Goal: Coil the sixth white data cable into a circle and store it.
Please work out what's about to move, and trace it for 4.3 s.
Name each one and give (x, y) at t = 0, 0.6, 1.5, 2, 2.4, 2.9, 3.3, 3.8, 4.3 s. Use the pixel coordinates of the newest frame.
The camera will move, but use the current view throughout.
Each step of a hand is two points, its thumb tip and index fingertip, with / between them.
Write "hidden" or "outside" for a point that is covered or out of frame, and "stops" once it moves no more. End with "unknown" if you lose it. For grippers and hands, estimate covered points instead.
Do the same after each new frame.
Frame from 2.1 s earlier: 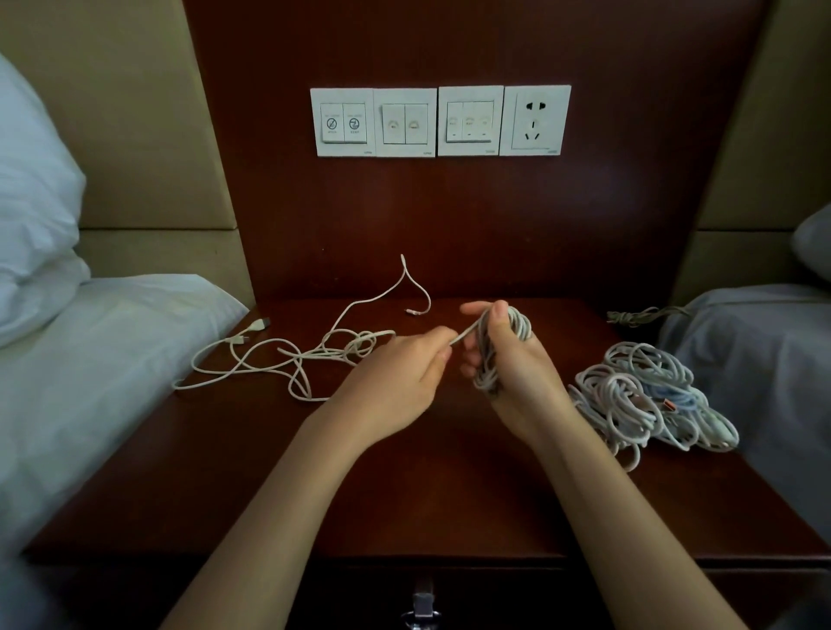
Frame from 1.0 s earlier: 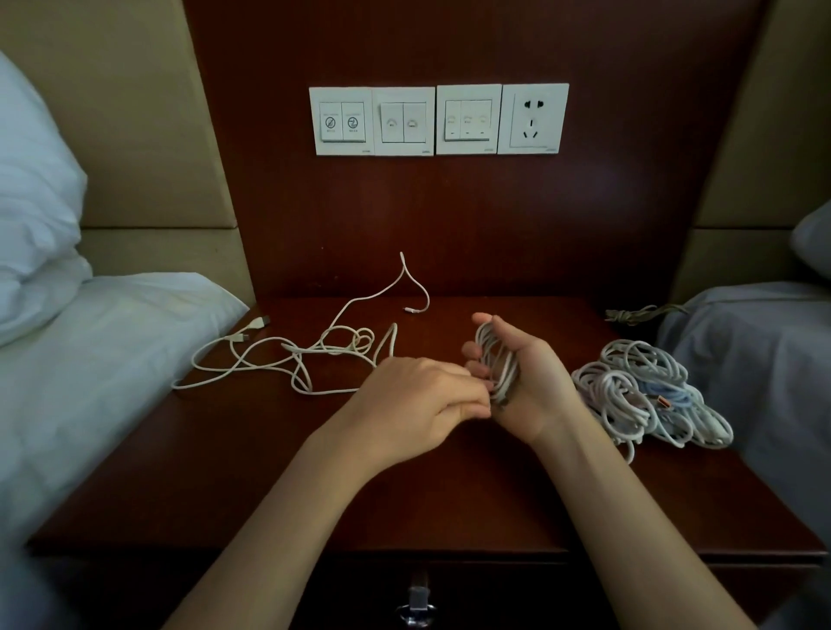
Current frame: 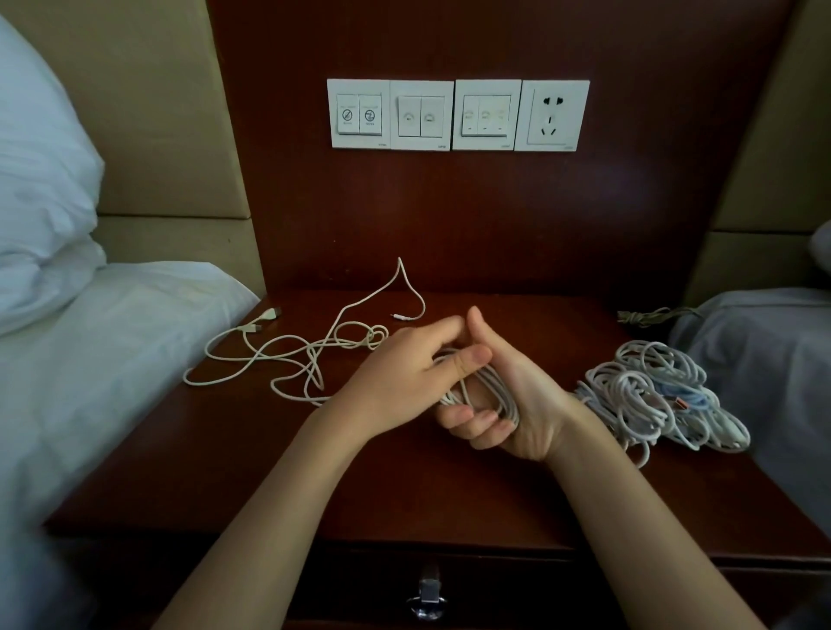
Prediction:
thick white data cable: (483, 384) (491, 350) (533, 330) (537, 333) (530, 338) (520, 336) (520, 338) (498, 349) (482, 364)
left hand: (490, 347)/(481, 358) (434, 311)/(453, 329) (426, 353)/(428, 369) (434, 349)/(424, 342) (442, 368)/(459, 326) (503, 346)/(490, 326) (495, 353)/(500, 353) (490, 327)/(487, 341) (467, 316)/(477, 349)
right hand: (464, 305)/(416, 383) (466, 315)/(441, 333) (555, 291)/(528, 292) (553, 297)/(522, 302) (539, 297)/(508, 306) (523, 294)/(489, 299) (537, 298)/(499, 297) (514, 288)/(464, 335) (461, 324)/(432, 367)

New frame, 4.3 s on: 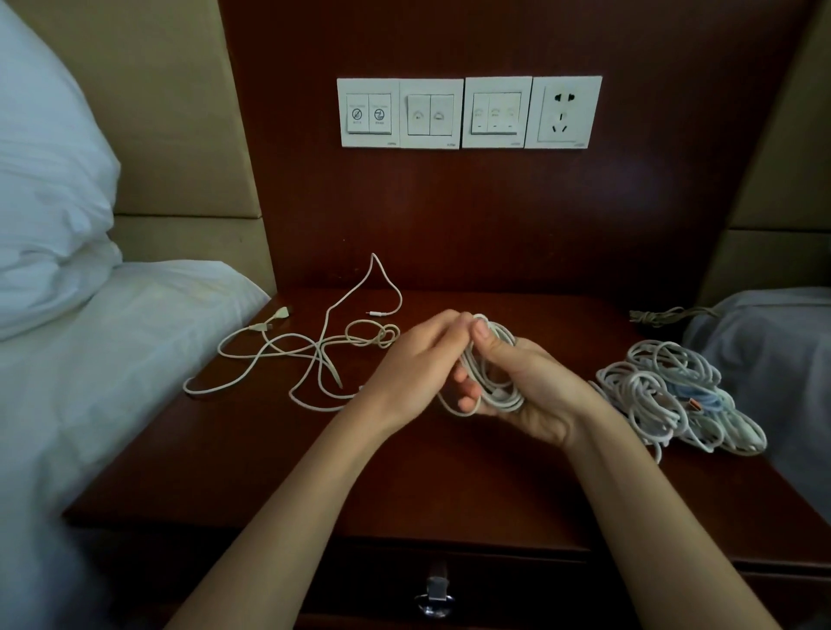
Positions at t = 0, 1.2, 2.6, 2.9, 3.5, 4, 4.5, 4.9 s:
thick white data cable: (491, 364) (489, 367) (507, 330) (501, 337) (462, 347) (512, 335) (503, 334) (492, 334)
left hand: (476, 315)/(486, 348) (481, 341)/(468, 344) (447, 338)/(446, 354) (477, 356)/(474, 292) (433, 305)/(435, 320) (489, 380)/(486, 399) (498, 376)/(486, 318) (500, 354)/(497, 290)
right hand: (470, 323)/(441, 366) (460, 360)/(467, 378) (526, 300)/(538, 338) (512, 304)/(530, 344) (477, 305)/(481, 346) (550, 289)/(550, 332) (532, 298)/(538, 338) (505, 309)/(504, 334)

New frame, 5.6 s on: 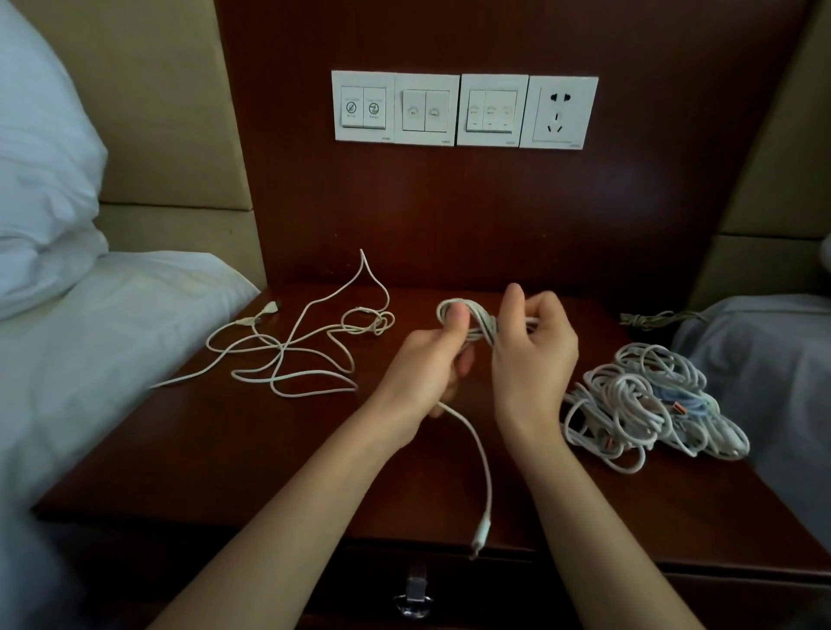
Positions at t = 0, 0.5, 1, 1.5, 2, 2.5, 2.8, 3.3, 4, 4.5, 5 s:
thick white data cable: (480, 322) (477, 308) (516, 333) (467, 382) (461, 359) (484, 328) (490, 331) (478, 361) (444, 369) (478, 326) (511, 344)
left hand: (466, 295)/(463, 368) (483, 311)/(498, 364) (482, 352)/(478, 357) (480, 349)/(472, 371) (462, 318)/(464, 344) (462, 333)/(474, 349) (494, 370)/(494, 388) (472, 340)/(474, 351) (456, 333)/(460, 340) (452, 337)/(469, 343) (516, 352)/(525, 336)
right hand: (508, 286)/(510, 329) (490, 296)/(515, 329) (481, 316)/(508, 342) (465, 318)/(504, 351) (477, 297)/(476, 339) (491, 308)/(508, 330) (511, 313)/(506, 320) (488, 312)/(498, 355) (427, 332)/(446, 328) (493, 301)/(483, 315) (525, 308)/(520, 341)

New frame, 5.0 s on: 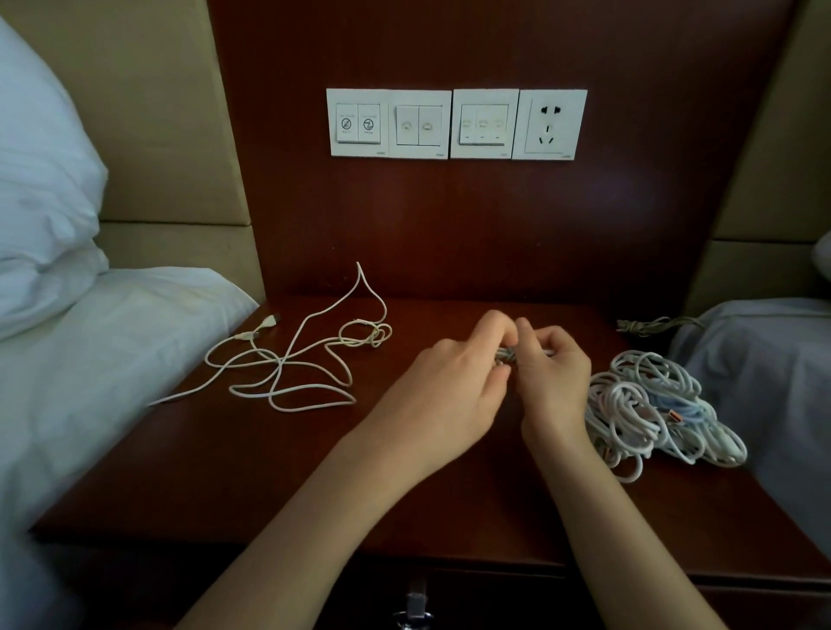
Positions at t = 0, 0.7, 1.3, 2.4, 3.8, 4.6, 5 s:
thick white data cable: (506, 355) (449, 378) (470, 335) (456, 331) (481, 361) (460, 370) (447, 379)
left hand: (510, 363)/(519, 347) (452, 327)/(452, 335) (460, 327)/(464, 314) (448, 325)/(444, 346) (460, 345)/(463, 349) (447, 355)/(436, 325) (436, 353)/(451, 328)
right hand: (520, 318)/(516, 351) (474, 306)/(459, 371) (478, 312)/(468, 323) (456, 324)/(434, 334) (477, 328)/(450, 345) (466, 344)/(433, 338) (448, 354)/(434, 352)

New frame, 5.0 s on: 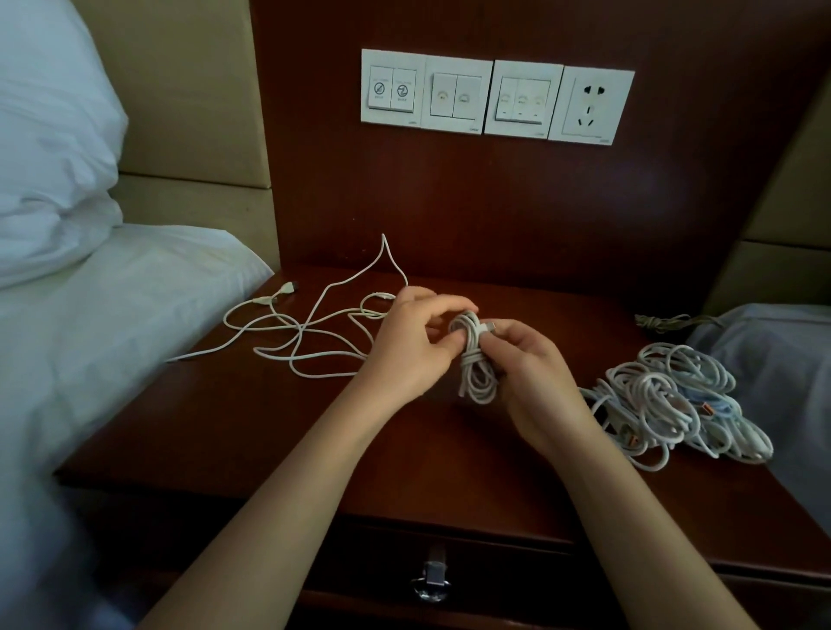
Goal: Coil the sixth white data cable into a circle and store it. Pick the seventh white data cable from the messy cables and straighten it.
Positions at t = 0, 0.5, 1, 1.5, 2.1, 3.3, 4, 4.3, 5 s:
thick white data cable: (474, 357) (500, 357) (505, 352) (485, 356) (483, 338) (574, 431) (548, 422) stops
left hand: (464, 330)/(481, 306) (502, 343)/(497, 332) (475, 337)/(485, 325) (488, 326)/(498, 321) (461, 310)/(472, 300) (552, 368)/(561, 369) (442, 328)/(468, 325) (292, 296)/(314, 285) (296, 312)/(300, 326)
right hand: (477, 332)/(462, 329) (510, 324)/(491, 327) (518, 318)/(504, 313) (488, 312)/(476, 326) (473, 337)/(484, 316) (562, 412)/(565, 363) (467, 354)/(459, 328) (386, 340)/(382, 313) (376, 354)/(367, 326)

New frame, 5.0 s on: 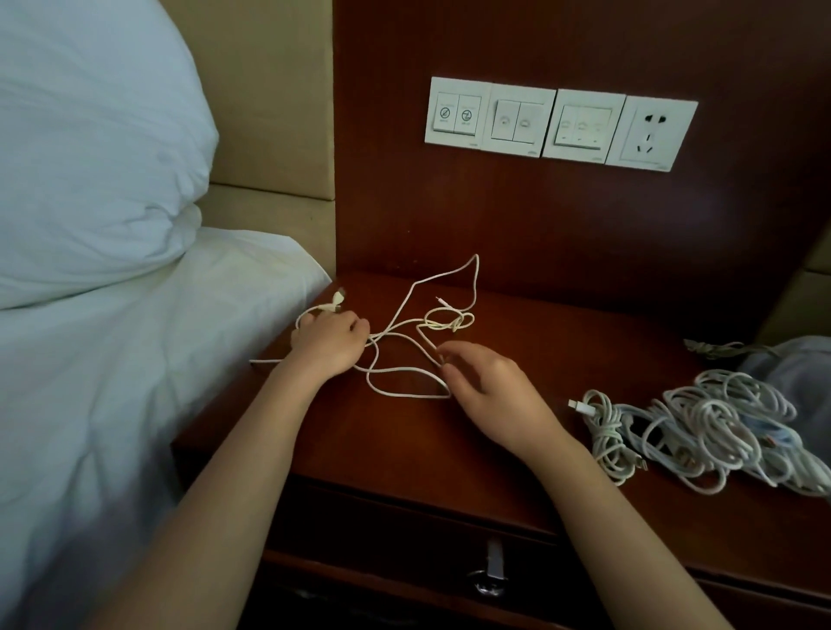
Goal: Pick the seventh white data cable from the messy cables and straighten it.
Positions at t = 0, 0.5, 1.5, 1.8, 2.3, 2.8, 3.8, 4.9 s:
knotted off-white USB cable: (448, 318) (448, 318) (446, 336) (463, 345) (584, 261) (599, 257) (606, 257) (580, 337)
thin kinked white cable: (375, 339) (383, 338) (373, 328) (362, 328) (362, 324) (356, 339) stops
left hand: (361, 317)/(360, 329) (385, 331)/(373, 333) (374, 312)/(381, 332) (354, 311)/(360, 329) (363, 307)/(355, 309) (476, 248)/(515, 289) (536, 272)/(571, 265) (563, 339)/(567, 338)
right hand: (440, 361)/(431, 335) (437, 373)/(432, 357) (434, 349)/(426, 310) (452, 339)/(449, 338) (581, 243)/(564, 255) (580, 262)/(577, 231) (595, 254)/(575, 255) (593, 315)/(585, 324)

